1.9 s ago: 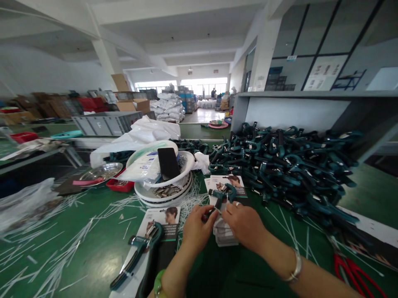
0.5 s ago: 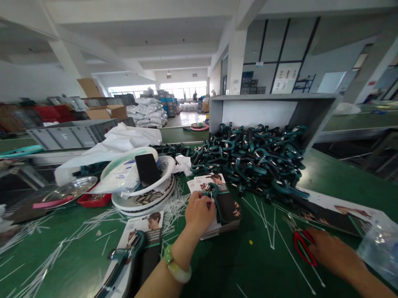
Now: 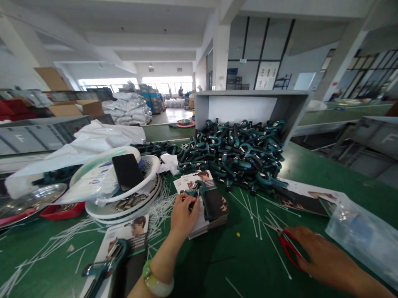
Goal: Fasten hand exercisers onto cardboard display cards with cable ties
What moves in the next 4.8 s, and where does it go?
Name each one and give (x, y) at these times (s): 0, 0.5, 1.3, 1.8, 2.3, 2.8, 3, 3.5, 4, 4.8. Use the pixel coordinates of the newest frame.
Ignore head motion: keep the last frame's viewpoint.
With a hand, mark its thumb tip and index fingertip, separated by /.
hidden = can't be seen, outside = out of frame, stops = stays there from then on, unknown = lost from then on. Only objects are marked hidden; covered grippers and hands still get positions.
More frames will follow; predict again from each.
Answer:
red-handled scissors: (286, 242) (277, 218) (204, 199) (204, 207) (175, 211) (159, 202) (147, 207) (269, 210) (286, 215) (286, 215)
teal hand exerciser on display card: (201, 199) (197, 198) (192, 197) (191, 198) (190, 198) (186, 200) (190, 200) (135, 238) (79, 277) (37, 284)
left hand: (197, 200)/(197, 204) (197, 201)/(198, 204) (196, 202)/(198, 207) (181, 196)/(183, 200) (194, 206)/(188, 207) (192, 203)/(188, 208) (190, 204)/(189, 209) unknown
right hand: (298, 249)/(283, 228) (284, 228)/(276, 206) (218, 201)/(211, 191) (218, 206)/(219, 203) (212, 219)/(212, 206) (211, 212)/(208, 207) (218, 212)/(215, 207) (267, 205)/(265, 202) (255, 205)/(257, 208) (256, 209)/(256, 213)

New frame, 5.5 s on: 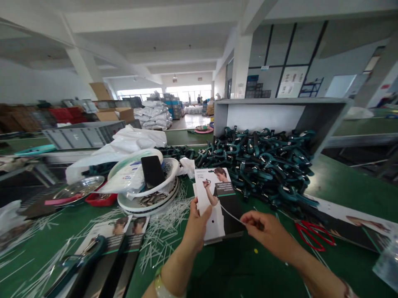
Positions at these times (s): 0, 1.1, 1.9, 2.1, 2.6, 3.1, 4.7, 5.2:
printed cardboard display card: (218, 202) (220, 207) (235, 224) (230, 223) (211, 218) (226, 222) (214, 206) (215, 211)
white cable tie: (233, 216) (231, 206) hidden hidden hidden hidden hidden hidden
white cable tie: hidden hidden hidden hidden hidden hidden (261, 214) (239, 214)
left hand: (213, 205)/(202, 198) (214, 209)/(205, 202) (222, 226)/(217, 205) (216, 224)/(215, 206) (207, 223)/(211, 213) (214, 226)/(213, 210) (207, 210)/(198, 197) (202, 217)/(197, 213)
right hand: (246, 224)/(242, 225) (254, 213)/(240, 208) (236, 202)/(230, 198) (228, 199)/(222, 199) (224, 218)/(214, 218) (223, 204)/(218, 208) (271, 227)/(268, 227) (236, 218)/(235, 220)

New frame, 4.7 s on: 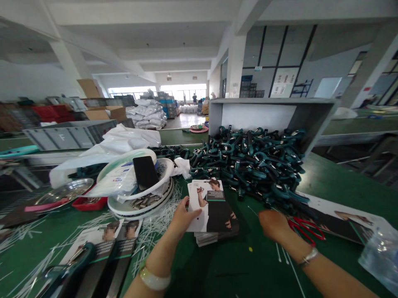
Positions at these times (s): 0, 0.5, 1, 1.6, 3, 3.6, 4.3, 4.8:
printed cardboard display card: (209, 206) (209, 211) (205, 211) (202, 208) (215, 200) (211, 202) (206, 209) (211, 209)
white cable tie: (255, 213) (232, 215) (219, 214) (229, 222) (216, 211) (219, 215) (214, 225) (214, 223)
left hand: (202, 211)/(192, 198) (197, 219)/(191, 214) (194, 218)/(191, 211) (205, 224)/(203, 220) (215, 203)/(214, 207) (222, 205)/(219, 217) (196, 222)/(193, 212) (198, 220)/(194, 210)
right hand: (265, 225)/(262, 225) (231, 219)/(230, 220) (213, 222)/(211, 227) (216, 222)/(214, 226) (230, 218)/(224, 208) (231, 219)/(225, 211) (229, 229)/(227, 203) (267, 201)/(267, 195)

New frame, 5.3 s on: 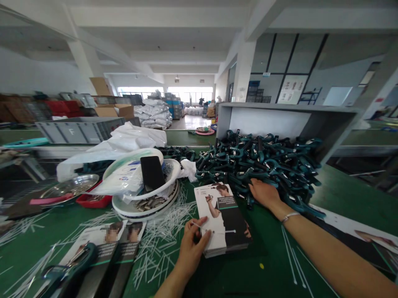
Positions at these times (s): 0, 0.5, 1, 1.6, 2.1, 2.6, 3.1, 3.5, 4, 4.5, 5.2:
teal hand exerciser: hidden (231, 187) (218, 198) (217, 215) stops
left hand: (208, 230)/(205, 218) (209, 226)/(205, 212) (203, 200)/(205, 210) (204, 212)/(200, 220) (218, 203)/(214, 195) (220, 236)/(220, 228) (211, 198)/(211, 189) (220, 200)/(222, 202) (217, 206)/(222, 207) stops
right hand: (252, 184)/(254, 184) (252, 193)/(256, 202) (230, 206)/(226, 196) (229, 221)/(224, 215) (238, 235)/(227, 220) (238, 240)/(228, 229) (223, 222)/(221, 221) (222, 210)/(220, 214) (220, 209)/(220, 214) stops

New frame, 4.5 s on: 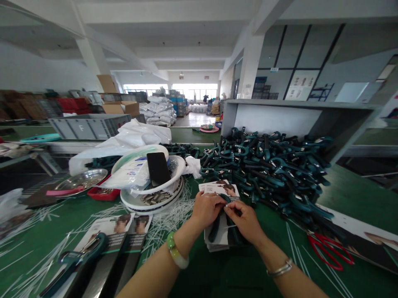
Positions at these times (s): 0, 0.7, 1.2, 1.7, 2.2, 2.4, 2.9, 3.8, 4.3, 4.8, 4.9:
white cable tie: (231, 227) (231, 227) hidden hidden hidden hidden (207, 220) (217, 218) stops
left hand: (223, 203)/(227, 205) (223, 206)/(226, 205) (224, 199)/(228, 201) (217, 208)/(219, 203) (222, 205)/(219, 203) (222, 203)/(221, 201) (202, 219)/(203, 218) (208, 221)/(215, 218) (208, 221)/(215, 217) (213, 220)/(216, 219) (213, 220)/(217, 219)
right hand: (225, 207)/(225, 212) (223, 207)/(225, 212) (225, 204)/(221, 203) (225, 203)/(223, 208) (226, 213)/(226, 219) (228, 215)/(228, 218) (234, 232)/(231, 234) (221, 218)/(218, 211) (221, 219)/(219, 211) (218, 220)/(214, 213) (219, 220)/(215, 218)

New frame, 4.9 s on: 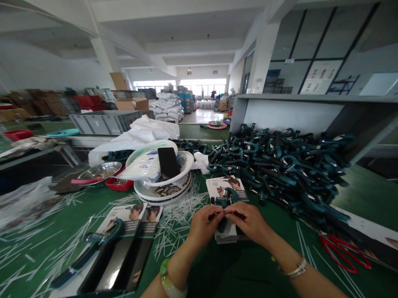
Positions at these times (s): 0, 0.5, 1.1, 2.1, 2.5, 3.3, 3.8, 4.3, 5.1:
red-handled scissors: (340, 250) (340, 250) (340, 250) (331, 246) (317, 251) (274, 229) (271, 226) (276, 232) (258, 217)
printed cardboard display card: (229, 207) (231, 206) (238, 205) (240, 210) (242, 210) (242, 211) (241, 210) (243, 214) hidden
teal hand exerciser: (228, 202) (229, 200) (236, 202) (237, 204) (238, 204) (240, 204) (240, 204) (239, 206) hidden
white cable tie: (224, 214) (229, 208) (233, 215) hidden hidden hidden hidden hidden hidden
left hand: (222, 214)/(225, 213) (223, 219)/(224, 211) (228, 215)/(223, 213) (228, 215)/(223, 213) (228, 214)/(224, 210) (235, 211)/(236, 215) (235, 212)/(236, 216) (214, 198)/(211, 195) unknown
right hand: (227, 213)/(224, 212) (237, 202)/(234, 203) (236, 221)/(236, 227) (340, 249)/(331, 244) (328, 258)/(310, 233) (257, 221)/(260, 227) (256, 215)/(258, 230) (261, 231)/(263, 235) (252, 233)/(254, 223)

